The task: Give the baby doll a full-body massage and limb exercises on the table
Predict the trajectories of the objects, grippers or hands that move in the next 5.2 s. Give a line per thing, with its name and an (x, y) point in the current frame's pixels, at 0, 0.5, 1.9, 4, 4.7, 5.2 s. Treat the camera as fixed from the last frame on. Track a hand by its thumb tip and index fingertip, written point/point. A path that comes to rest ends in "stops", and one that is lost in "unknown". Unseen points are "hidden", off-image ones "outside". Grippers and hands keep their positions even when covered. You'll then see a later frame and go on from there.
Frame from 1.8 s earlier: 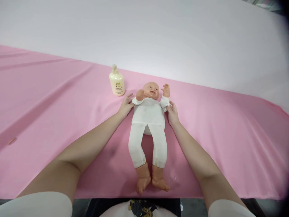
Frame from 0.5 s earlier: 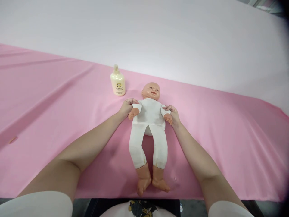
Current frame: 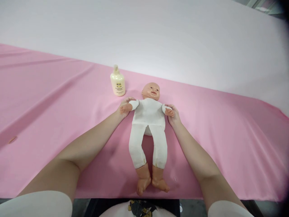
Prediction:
left hand: (133, 99)/(133, 99) (133, 102)/(132, 96) (134, 99)/(131, 96) (141, 105)/(139, 99) (144, 110)/(145, 105) (136, 101)/(128, 96)
right hand: (168, 108)/(169, 107) (175, 103)/(168, 103) (173, 108)/(168, 109) (178, 132)/(163, 138) (171, 133)/(159, 141) (184, 177)/(162, 172)

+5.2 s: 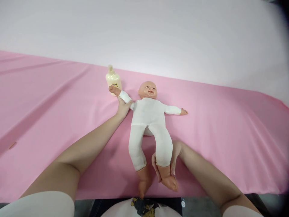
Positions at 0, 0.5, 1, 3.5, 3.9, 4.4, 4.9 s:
left hand: (133, 100)/(125, 96) (137, 103)/(136, 97) (141, 109)/(146, 105) unknown

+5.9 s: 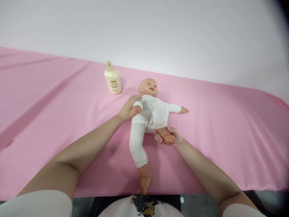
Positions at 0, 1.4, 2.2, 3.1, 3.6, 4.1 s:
right hand: (167, 128)/(156, 133) (174, 153)/(158, 151) (192, 152)/(176, 158) (171, 145)/(154, 152) (187, 171)/(163, 176) (177, 137)/(162, 144)

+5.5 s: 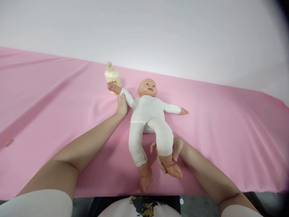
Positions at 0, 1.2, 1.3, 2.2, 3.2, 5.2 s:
right hand: (176, 160)/(154, 159) (168, 126)/(154, 127) (170, 132)/(154, 133) (177, 129)/(160, 136) (174, 127)/(157, 131) unknown

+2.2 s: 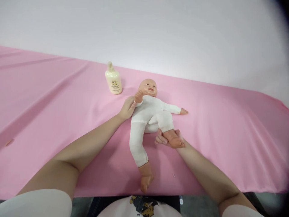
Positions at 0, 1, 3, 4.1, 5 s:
left hand: (136, 102)/(141, 99) (142, 109)/(146, 101) (133, 98)/(140, 99) (141, 108)/(144, 101) (133, 98)/(137, 96)

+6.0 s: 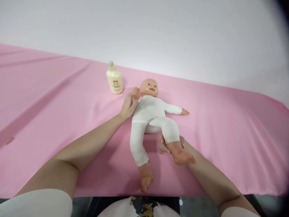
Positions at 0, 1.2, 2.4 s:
left hand: (137, 101)/(138, 94) (134, 97)/(129, 93) (138, 106)/(148, 103)

